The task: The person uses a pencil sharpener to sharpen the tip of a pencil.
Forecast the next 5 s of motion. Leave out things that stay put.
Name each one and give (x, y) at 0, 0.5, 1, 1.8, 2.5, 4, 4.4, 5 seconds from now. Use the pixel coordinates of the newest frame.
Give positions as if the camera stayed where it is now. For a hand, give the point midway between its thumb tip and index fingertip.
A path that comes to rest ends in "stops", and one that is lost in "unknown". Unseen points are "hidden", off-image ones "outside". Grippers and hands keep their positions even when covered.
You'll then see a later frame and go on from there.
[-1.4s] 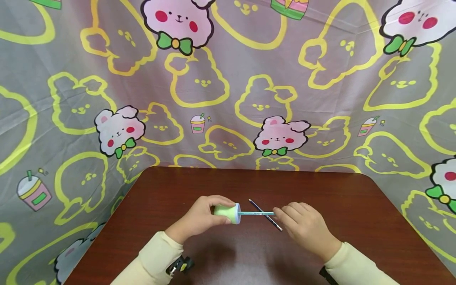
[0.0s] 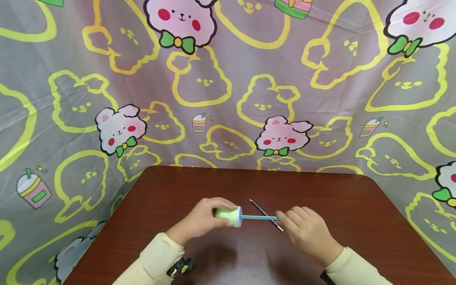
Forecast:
right hand: (278, 216) (275, 230) (273, 210) (271, 225) (273, 210) (276, 213) (280, 213) (275, 228)

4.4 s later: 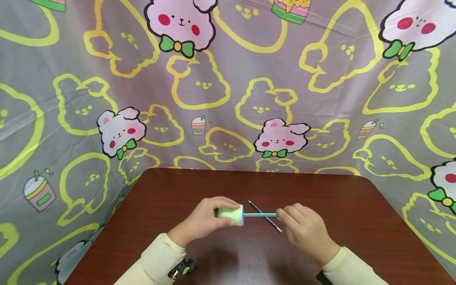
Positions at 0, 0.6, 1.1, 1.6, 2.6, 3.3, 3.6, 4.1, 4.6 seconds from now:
teal pencil: (262, 215) (262, 223) (259, 214) (259, 217) (261, 213) (260, 223) (261, 215) (261, 216) (262, 225)
right hand: (278, 214) (274, 228) (275, 213) (272, 223) (276, 212) (272, 231) (270, 216) (275, 215) (273, 231)

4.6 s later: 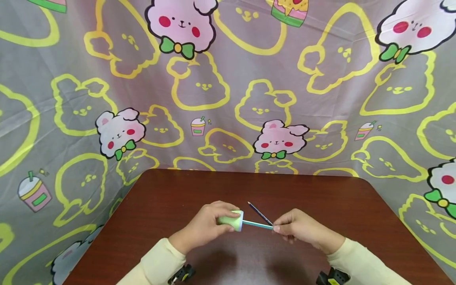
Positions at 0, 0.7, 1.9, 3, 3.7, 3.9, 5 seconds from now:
green pencil sharpener with pale blue cap: (231, 220) (232, 219) (225, 207) (223, 212) (224, 214) stops
teal pencil: (261, 226) (263, 223) (266, 209) (273, 201) (275, 201) (276, 202) (276, 206)
left hand: (238, 222) (239, 223) (230, 210) (228, 215) (230, 216) stops
right hand: (272, 232) (272, 230) (281, 220) (284, 215) (286, 215) stops

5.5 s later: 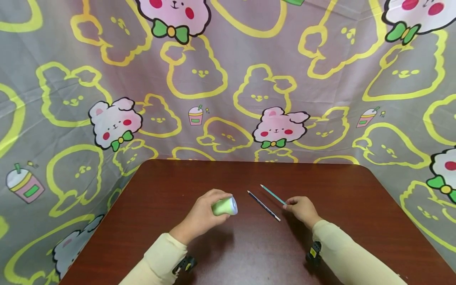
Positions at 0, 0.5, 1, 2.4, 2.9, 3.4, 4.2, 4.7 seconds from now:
green pencil sharpener with pale blue cap: (226, 207) (226, 205) (225, 205) (226, 203) (229, 203) (234, 201) (237, 197) (240, 196)
left hand: (230, 207) (230, 207) (230, 206) (229, 205) (233, 203) (236, 201) (238, 196) (240, 197)

